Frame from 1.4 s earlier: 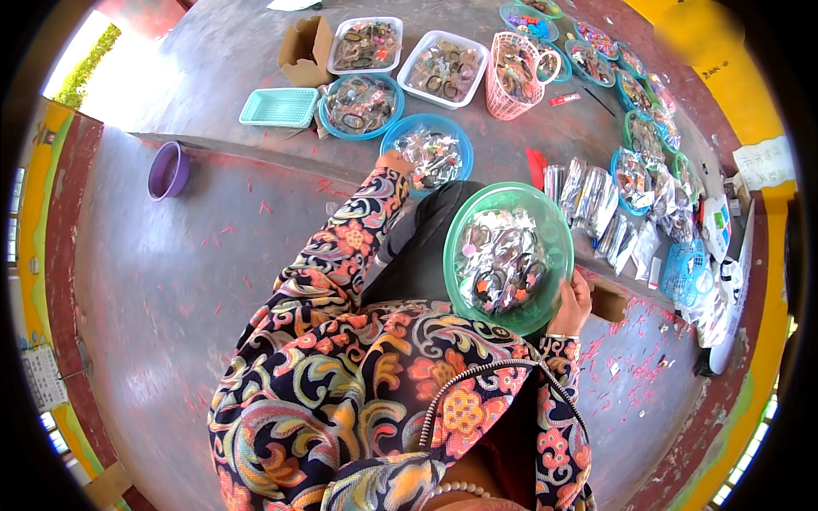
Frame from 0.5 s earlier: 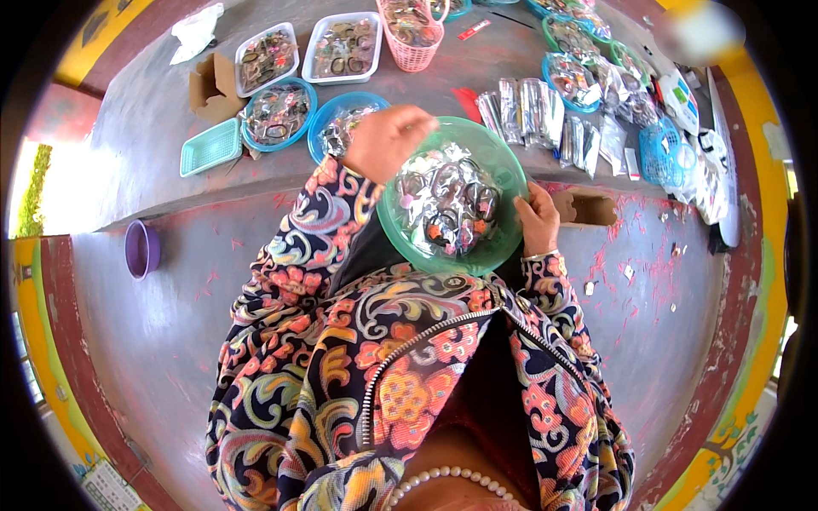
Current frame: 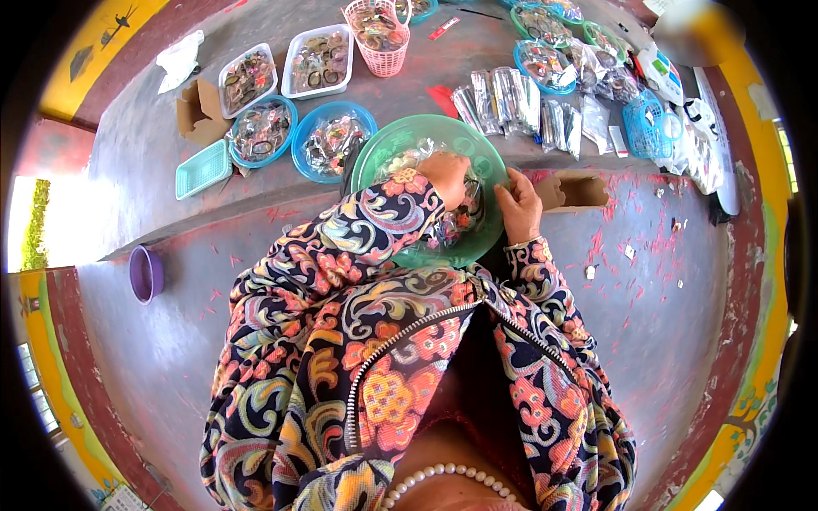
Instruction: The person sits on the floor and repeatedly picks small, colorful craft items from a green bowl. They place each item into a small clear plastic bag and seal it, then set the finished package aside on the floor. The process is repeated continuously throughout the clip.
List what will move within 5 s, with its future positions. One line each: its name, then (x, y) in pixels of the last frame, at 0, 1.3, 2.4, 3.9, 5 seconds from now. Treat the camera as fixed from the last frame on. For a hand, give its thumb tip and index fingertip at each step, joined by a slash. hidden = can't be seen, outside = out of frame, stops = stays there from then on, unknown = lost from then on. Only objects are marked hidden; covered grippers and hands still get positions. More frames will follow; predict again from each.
bagged black hair ties with pink charm: (463, 189) (475, 161) (474, 173) (480, 187) (482, 197)
left hand: (458, 185)/(461, 171) (469, 177)/(470, 175) (454, 156)/(454, 152) (460, 177)/(465, 175) (472, 195)/(478, 175)
right hand: (498, 188)/(505, 173) (489, 181)/(488, 179) stops

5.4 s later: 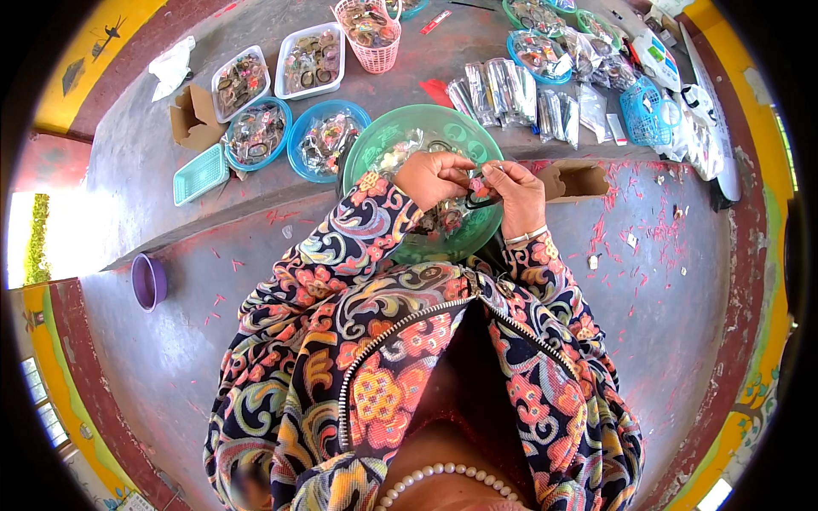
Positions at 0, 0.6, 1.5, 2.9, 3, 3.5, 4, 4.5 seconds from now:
bagged black hair ties with pink charm: (479, 189) (476, 191) (462, 161) (457, 159) (458, 157) (455, 158) (461, 165) (468, 151)
left hand: (463, 192)/(475, 167) (470, 196)/(472, 187) (457, 157)/(459, 158) (445, 141)/(451, 159) (445, 141)/(454, 157) (452, 152)/(455, 155) (453, 150)/(453, 159) (452, 146)/(459, 156)
right hand: (490, 170)/(485, 168) (478, 174)/(476, 168) (476, 170)/(477, 171) (466, 186)/(459, 177) (467, 185)/(461, 177) (463, 185)/(463, 179) (455, 192)/(456, 188) (467, 181)/(465, 179)

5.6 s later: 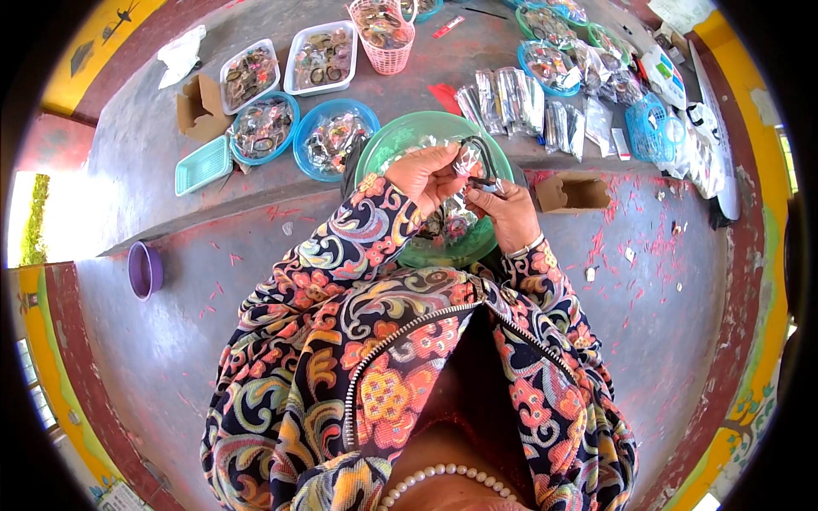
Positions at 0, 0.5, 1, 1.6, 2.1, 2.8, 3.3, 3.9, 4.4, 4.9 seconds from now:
green plastic bowl: (433, 189) (442, 194) (452, 195) (452, 196) (452, 197) (439, 190) (438, 186) (443, 190) stops
bagged black hair ties with pink charm: (473, 162) (289, 105) (300, 162) (318, 160) hidden hidden hidden hidden hidden hidden
bagged black hair ties with orange charm: hidden (428, 231) (428, 231) (428, 231) (428, 231) (428, 231) (443, 214) (448, 214) (440, 171) (470, 169)
left hand: (450, 143)/(463, 150) (277, 113)/(285, 109) (295, 167)/(295, 166) (312, 164)/(315, 160) (336, 178)/(334, 171) (427, 211)/(436, 195) (435, 208)/(440, 196) (448, 201)/(445, 193) (422, 150)/(419, 148) (452, 170)/(450, 158)
right hand: (472, 194)/(469, 188) (511, 188)/(519, 170) (516, 194)/(517, 176) (516, 196)/(517, 177) (517, 195)/(518, 176) (510, 181)/(517, 160) (502, 165)/(507, 145) (507, 173)/(516, 149) (466, 168)/(463, 156) (489, 165)/(485, 154)

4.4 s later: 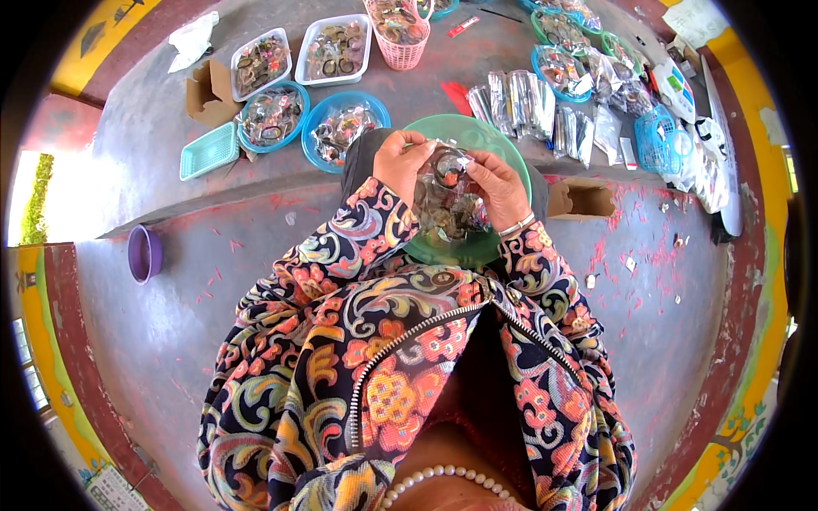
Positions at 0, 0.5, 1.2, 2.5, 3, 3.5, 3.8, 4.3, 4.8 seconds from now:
bagged black hair ties with orange charm: (447, 167) (478, 167) (460, 171) (462, 174) (459, 173) (461, 167) (460, 166) (338, 113) (339, 128)
left hand: (430, 145)/(426, 143) (459, 167)/(458, 155) (447, 160)/(449, 162) (452, 157)/(459, 165) (445, 151)/(454, 158) (448, 157)/(454, 155) (452, 159)/(456, 154) (324, 115)/(328, 116) (325, 130)/(326, 131)
right hand: (474, 166)/(470, 154) (496, 165)/(492, 153) (475, 171)/(472, 167) (480, 166)/(475, 164) (464, 182)/(470, 181) (477, 173)/(474, 166) (523, 159)/(532, 146) (527, 170)/(527, 158) (528, 177)/(527, 164)

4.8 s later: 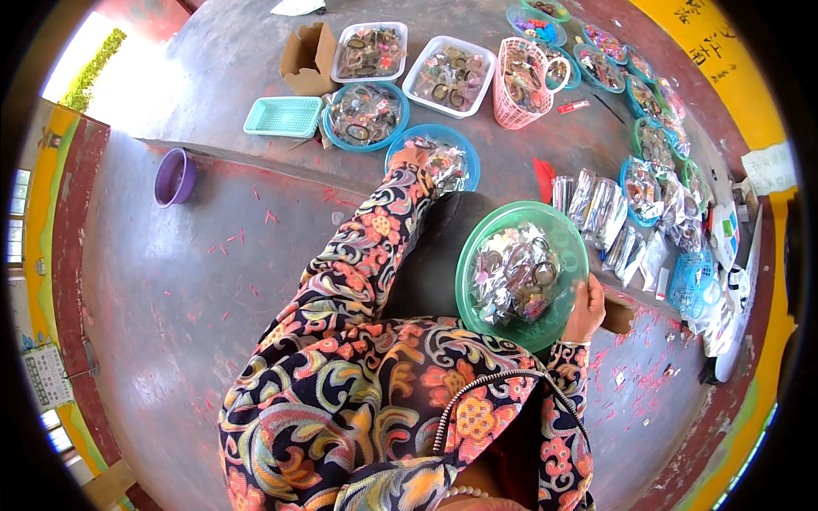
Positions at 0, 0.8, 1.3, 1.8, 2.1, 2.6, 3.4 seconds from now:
bagged dark red hair ties: hidden hidden hidden (532, 253) (563, 245) (554, 266) (547, 268)
left hand: (421, 152)/(421, 153) (518, 191)/(522, 193) (515, 253)/(533, 243) (529, 250)/(535, 242) (551, 244)/(558, 228) (553, 263)/(561, 255) (547, 258)/(549, 258)
right hand: (584, 287)/(588, 276) (574, 281)/(583, 270) (576, 283)/(586, 271) (575, 282)/(584, 272) (581, 281)/(595, 270) (576, 271)/(573, 264) (568, 273)/(566, 269)

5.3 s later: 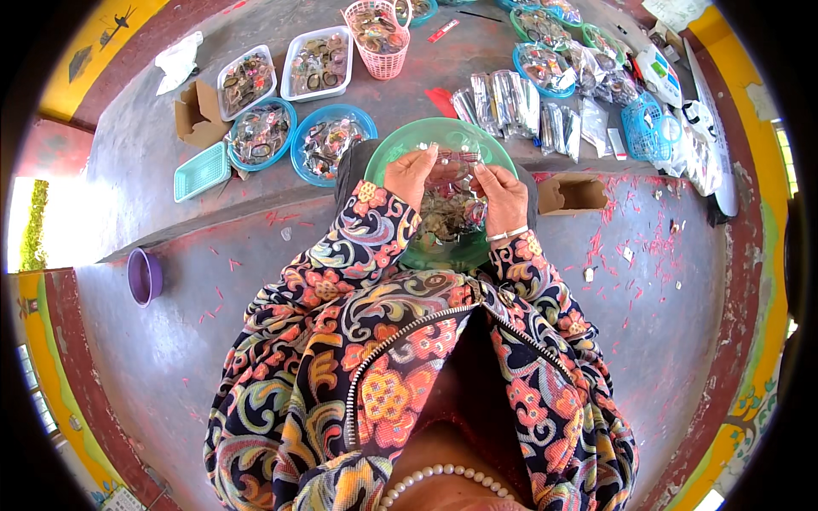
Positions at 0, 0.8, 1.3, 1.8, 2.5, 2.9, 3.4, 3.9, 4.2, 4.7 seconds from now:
green plastic bowl: (441, 194) (441, 194) (449, 195) (452, 197) (454, 212) (450, 207) (448, 207) (443, 197) (440, 194) (440, 190)
bagged dark red hair ties: (454, 170) (461, 168) (456, 158) (316, 123) (325, 124) (325, 141) stops
left hand: (432, 148)/(445, 155) (433, 153)/(442, 154) (432, 154)/(439, 150) (300, 126)/(304, 122) (313, 109)/(310, 102) (347, 146)/(345, 131) (346, 137)/(340, 120) (410, 165)/(415, 156) (400, 206)/(427, 190) (404, 195)/(409, 190)
right hand: (481, 168)/(475, 174) (497, 165)/(490, 165) (514, 174)/(528, 157) (518, 183)/(521, 167) (525, 204)/(534, 184) (520, 197)/(528, 178) (519, 197)/(528, 179) (511, 186)/(520, 169) (506, 181)/(514, 162) (498, 163)/(503, 144)

